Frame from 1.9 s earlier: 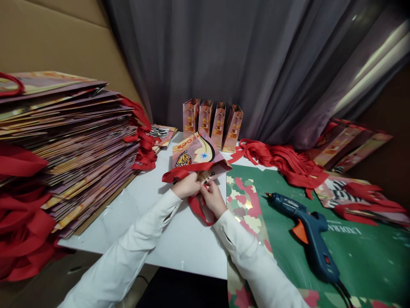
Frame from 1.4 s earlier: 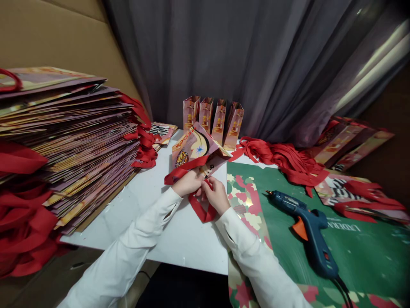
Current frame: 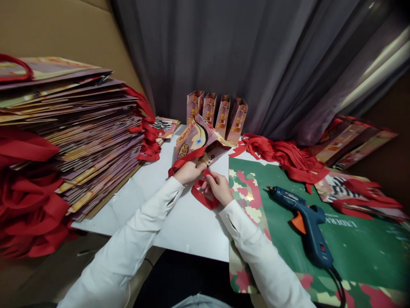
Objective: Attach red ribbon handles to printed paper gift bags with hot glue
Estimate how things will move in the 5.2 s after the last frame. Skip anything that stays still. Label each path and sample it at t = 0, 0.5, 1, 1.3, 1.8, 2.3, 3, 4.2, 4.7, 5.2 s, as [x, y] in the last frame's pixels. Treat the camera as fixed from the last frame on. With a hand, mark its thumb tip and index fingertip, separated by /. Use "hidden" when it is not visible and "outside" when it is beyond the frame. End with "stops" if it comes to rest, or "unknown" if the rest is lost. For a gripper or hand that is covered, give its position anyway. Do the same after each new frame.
pink butterfly-print paper gift bag: [198, 143] [190, 138] [194, 145] [196, 145] [199, 150] [199, 150] [200, 149] [200, 148] [204, 149] [209, 153]
red ribbon strip: [202, 198] [215, 194] [267, 203] [218, 198] [214, 193] [214, 192] [212, 192] [212, 192] [214, 193] [219, 195]
left hand: [205, 165]/[206, 158] [199, 157]/[199, 146] [205, 165]/[204, 163] [205, 169]/[209, 167] [212, 174]/[211, 176] [212, 173]/[208, 175] [215, 174]/[212, 174] [213, 174]/[210, 177] [216, 175]/[215, 181] [211, 180]/[217, 174]
right hand: [205, 175]/[204, 180] [230, 218]/[226, 229] [346, 238]/[345, 240] [230, 173]/[233, 177] [213, 175]/[214, 184] [215, 172]/[216, 181] [214, 171]/[215, 181] [215, 170]/[216, 174] [218, 167]/[220, 173] [228, 174]/[236, 164]

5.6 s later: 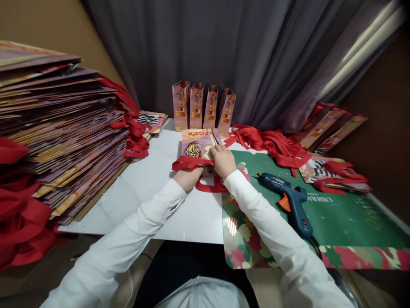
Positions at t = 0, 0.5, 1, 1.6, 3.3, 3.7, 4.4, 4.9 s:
red ribbon strip: [209, 188] [209, 188] [209, 188] [209, 188] [209, 188] [209, 188] [208, 197] [215, 200]
left hand: [201, 171]/[206, 168] [191, 186]/[205, 181] [189, 192]/[205, 182] [187, 190]/[205, 180] stops
right hand: [214, 155]/[210, 152] [215, 161]/[211, 150] [199, 152]/[205, 152] [232, 168]/[233, 174] [322, 277]/[319, 278] [237, 194]/[234, 184] [213, 198]/[209, 190] [243, 192]/[241, 187]

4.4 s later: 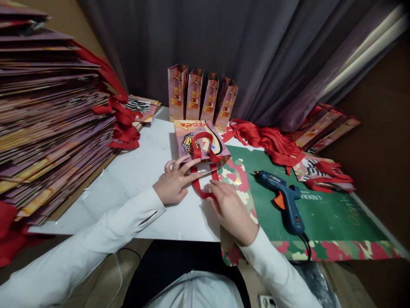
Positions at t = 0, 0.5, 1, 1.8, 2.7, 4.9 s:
blue hot glue gun: [286, 194] [286, 194] [288, 193] hidden [219, 171] [240, 168]
right hand: [211, 197]/[207, 188] [243, 191]/[240, 185] [284, 204]/[289, 204] unknown

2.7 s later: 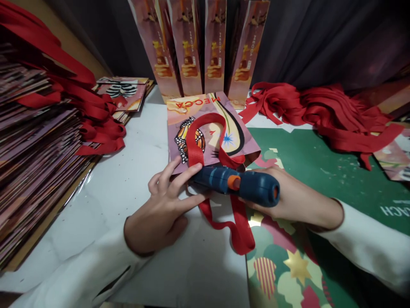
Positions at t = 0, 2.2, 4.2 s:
pink butterfly-print paper gift bag: [208, 135] [201, 137] [198, 134]
blue hot glue gun: [240, 184] [276, 176] hidden
right hand: [248, 200]/[249, 200] [285, 194]/[307, 198] unknown

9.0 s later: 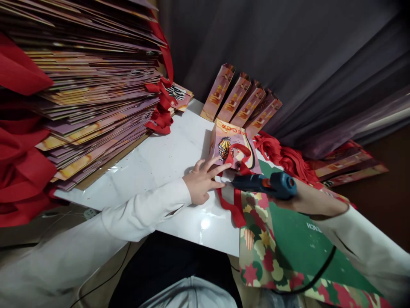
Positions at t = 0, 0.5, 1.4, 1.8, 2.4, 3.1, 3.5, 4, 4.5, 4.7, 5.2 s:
blue hot glue gun: [268, 184] [281, 196] [308, 217] [306, 217] [314, 220] stops
left hand: [204, 193]/[226, 186] [202, 193]/[227, 186] [203, 192]/[227, 185] [202, 191]/[228, 185] [202, 190]/[230, 185] [201, 190]/[226, 185] [200, 190]/[227, 184] [200, 190]/[230, 184] [216, 180]/[227, 180] [224, 176]/[225, 168] [222, 169]/[220, 149]
right hand: [273, 201]/[269, 194] [279, 211]/[275, 204] [303, 229]/[308, 240] [302, 227]/[313, 241] [242, 184]/[239, 186] [267, 157]/[265, 159] [280, 139]/[276, 144] [252, 131]/[250, 135] [274, 161]/[266, 166] [256, 180]/[258, 171] [245, 174]/[247, 166]

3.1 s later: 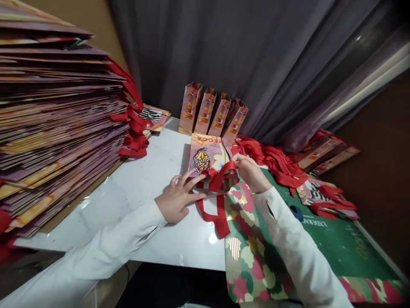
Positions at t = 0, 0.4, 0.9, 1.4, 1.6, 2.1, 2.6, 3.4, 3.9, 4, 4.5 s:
left hand: [181, 207]/[206, 197] [180, 208]/[207, 196] [180, 207]/[210, 195] [194, 194]/[207, 191] [202, 189]/[202, 180] [200, 182]/[193, 163] [196, 181]/[198, 177] [209, 183]/[211, 179] [214, 188]/[216, 178] [214, 191]/[215, 179] [211, 190]/[215, 183]
right hand: [234, 163]/[234, 165] [242, 145]/[241, 149] [226, 139]/[225, 143] [245, 165]/[239, 171] [235, 186]/[236, 176] [226, 181]/[228, 173] [230, 186]/[226, 185] [225, 196]/[217, 189] [227, 197]/[217, 189] [226, 196]/[216, 189] [213, 187]/[209, 177]

